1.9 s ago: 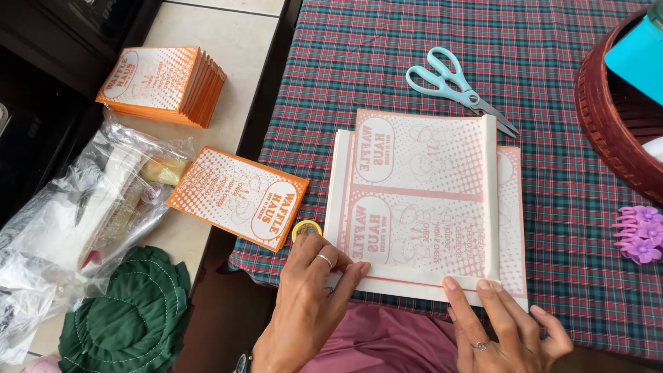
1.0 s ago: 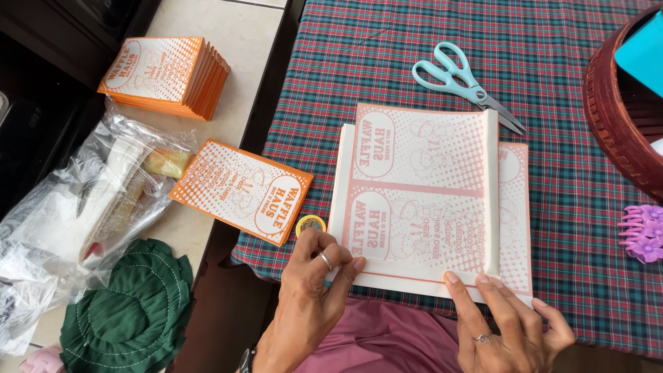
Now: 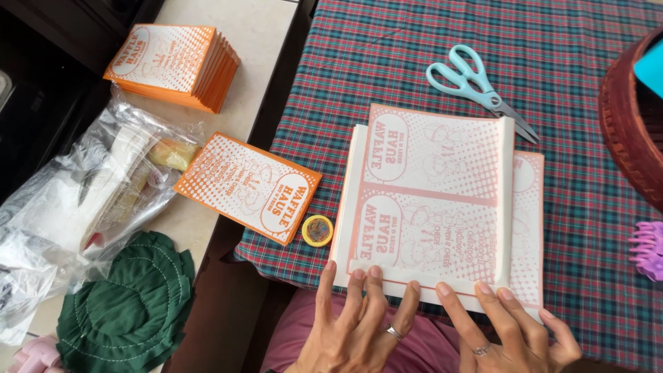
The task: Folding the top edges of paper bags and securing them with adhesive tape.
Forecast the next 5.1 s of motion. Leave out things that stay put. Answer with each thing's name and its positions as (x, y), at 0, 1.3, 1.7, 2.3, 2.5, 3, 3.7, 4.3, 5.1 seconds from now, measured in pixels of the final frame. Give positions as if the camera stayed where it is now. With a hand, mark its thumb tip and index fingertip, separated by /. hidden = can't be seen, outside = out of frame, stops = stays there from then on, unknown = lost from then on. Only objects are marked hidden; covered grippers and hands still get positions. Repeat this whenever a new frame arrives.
small round yellow cap: (317, 230) hidden hidden hidden hidden hidden hidden (471, 302) (544, 329)
left hand: (390, 318)/(415, 286) (403, 299)/(411, 266) (414, 313)/(424, 279) (456, 315)/(462, 282) (330, 274)/(346, 237) (344, 289)/(367, 256) (317, 270)/(327, 235) (442, 323)/(428, 280) (432, 309)/(427, 282)
right hand: (469, 317)/(445, 289) (470, 313)/(445, 287) (472, 318)/(447, 290) (516, 321)/(502, 291) (514, 318)/(498, 289) (507, 315)/(497, 293) (501, 311)/(494, 291) (443, 322)/(459, 294) (508, 309)/(522, 301)

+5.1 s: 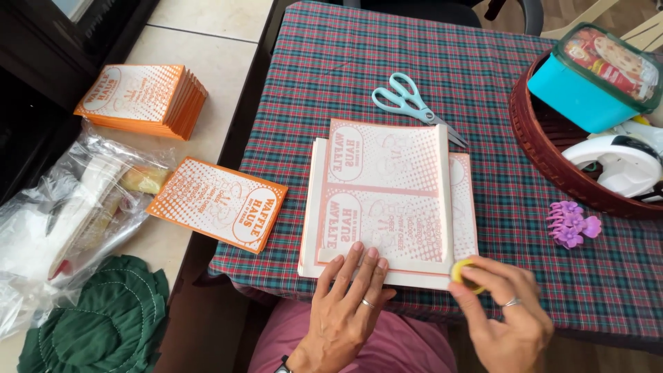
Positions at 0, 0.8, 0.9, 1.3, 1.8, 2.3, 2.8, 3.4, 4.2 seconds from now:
orange and white Waffle Haus paper bag: (385, 193) (375, 204) (375, 203) (382, 219) (383, 275) (389, 312) (396, 304) (377, 312) (387, 326)
small round yellow cap: (467, 276) (440, 179) (448, 147) (504, 208) stops
left hand: (393, 289)/(385, 264) (430, 298)/(433, 289) (432, 293)/(434, 289) (450, 300)/(442, 298) (403, 326)/(401, 335) (423, 279)/(428, 252) (401, 264)/(395, 261) (388, 278)/(380, 271) (384, 289)/(374, 286)
right hand: (453, 278)/(462, 269) (426, 190)/(433, 184) (436, 156)/(443, 149) (499, 220)/(506, 208) (461, 271)/(459, 251) (435, 304)/(435, 281) (452, 339)/(444, 315) (434, 333)/(438, 334) (437, 343)/(440, 350)

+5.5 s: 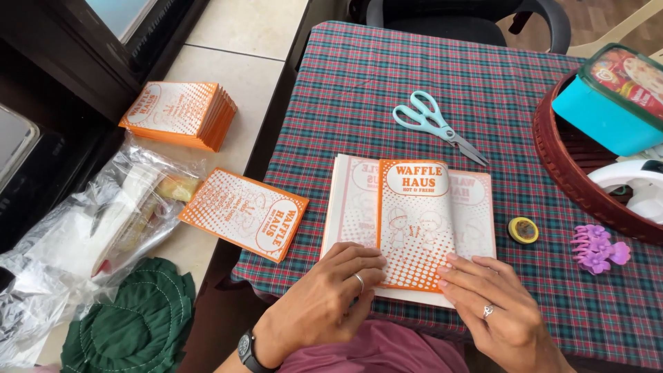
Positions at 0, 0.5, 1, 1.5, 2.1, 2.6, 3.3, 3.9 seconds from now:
small round yellow cap: (523, 230) (523, 230) (523, 230) (523, 230) (523, 229) (459, 277) (441, 274) (441, 273)
left hand: (380, 287)/(385, 280) (386, 285)/(383, 280) (388, 266)/(392, 259) (394, 270)/(390, 264) (392, 271)/(390, 263) stops
right hand: (450, 294)/(438, 288) (451, 293)/(436, 287) (449, 292)/(437, 287) (484, 275)/(478, 260) (513, 237)/(526, 234) (442, 285)/(453, 260) (423, 282)/(426, 260) (421, 283)/(427, 259)

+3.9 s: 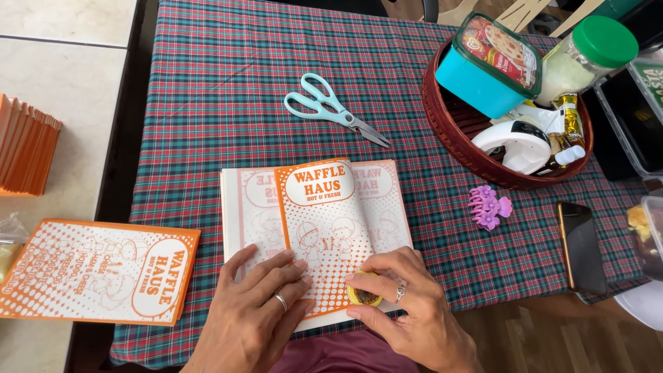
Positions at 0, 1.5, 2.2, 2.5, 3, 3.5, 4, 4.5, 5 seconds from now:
small round yellow cap: (365, 291) (364, 290) (373, 286) (370, 288) (369, 288) (408, 281) (380, 288) (367, 212) (363, 216)
left hand: (311, 303)/(308, 287) (310, 301)/(310, 281) (311, 296)/(316, 281) (294, 291)/(314, 275) (320, 296)/(315, 277) (317, 293)/(315, 279) (329, 310)/(360, 284) (329, 310)/(362, 290) (320, 306)/(346, 282)
right hand: (346, 309)/(348, 281) (347, 308)/(348, 280) (361, 301)/(368, 274) (356, 307)/(359, 277) (358, 305)/(360, 280) (393, 291)/(406, 264) (365, 304)/(370, 277) (355, 231)/(356, 206) (352, 233)/(352, 207)

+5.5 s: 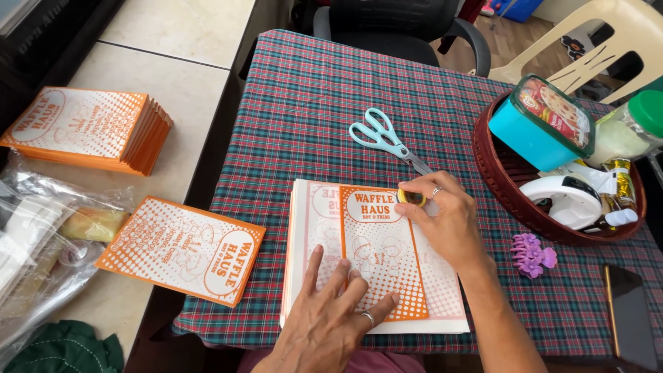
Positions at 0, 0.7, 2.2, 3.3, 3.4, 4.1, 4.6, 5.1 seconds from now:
small round yellow cap: (411, 197) (411, 276) (413, 287) (413, 286) (413, 286) (413, 286) (419, 299) (457, 310)
left hand: (369, 321)/(397, 297) (369, 318)/(399, 295) (363, 311)/(374, 277) stops
right hand: (397, 207)/(401, 186) (395, 289)/(399, 267) (400, 302)/(402, 274) (399, 302)/(402, 273) (399, 302)/(402, 274) (400, 302)/(403, 274) (405, 313)/(412, 284) (441, 317)/(449, 296)

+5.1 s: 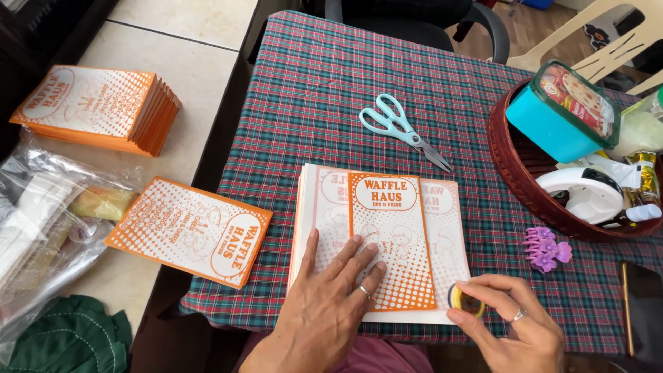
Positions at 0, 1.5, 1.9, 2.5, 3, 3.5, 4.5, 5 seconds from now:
orange and white Waffle Haus paper bag: (390, 239) (390, 238) (392, 243) (391, 291) (176, 219) (187, 227) stops
small round yellow cap: (465, 300) (426, 183) (434, 301) (511, 280) stops
left hand: (370, 297)/(383, 263) (379, 306)/(379, 266) (380, 307)/(380, 264) (373, 341)/(380, 320) (92, 230)/(153, 259) (131, 235)/(110, 237) (315, 334)/(291, 281) (318, 321)/(305, 281)
right hand: (448, 307)/(457, 286) (411, 197)/(418, 175) (419, 316)/(421, 288) (499, 274)/(513, 266) (493, 276)/(511, 265) (495, 274)/(513, 264) (461, 318)/(480, 280) (452, 319)/(466, 288)

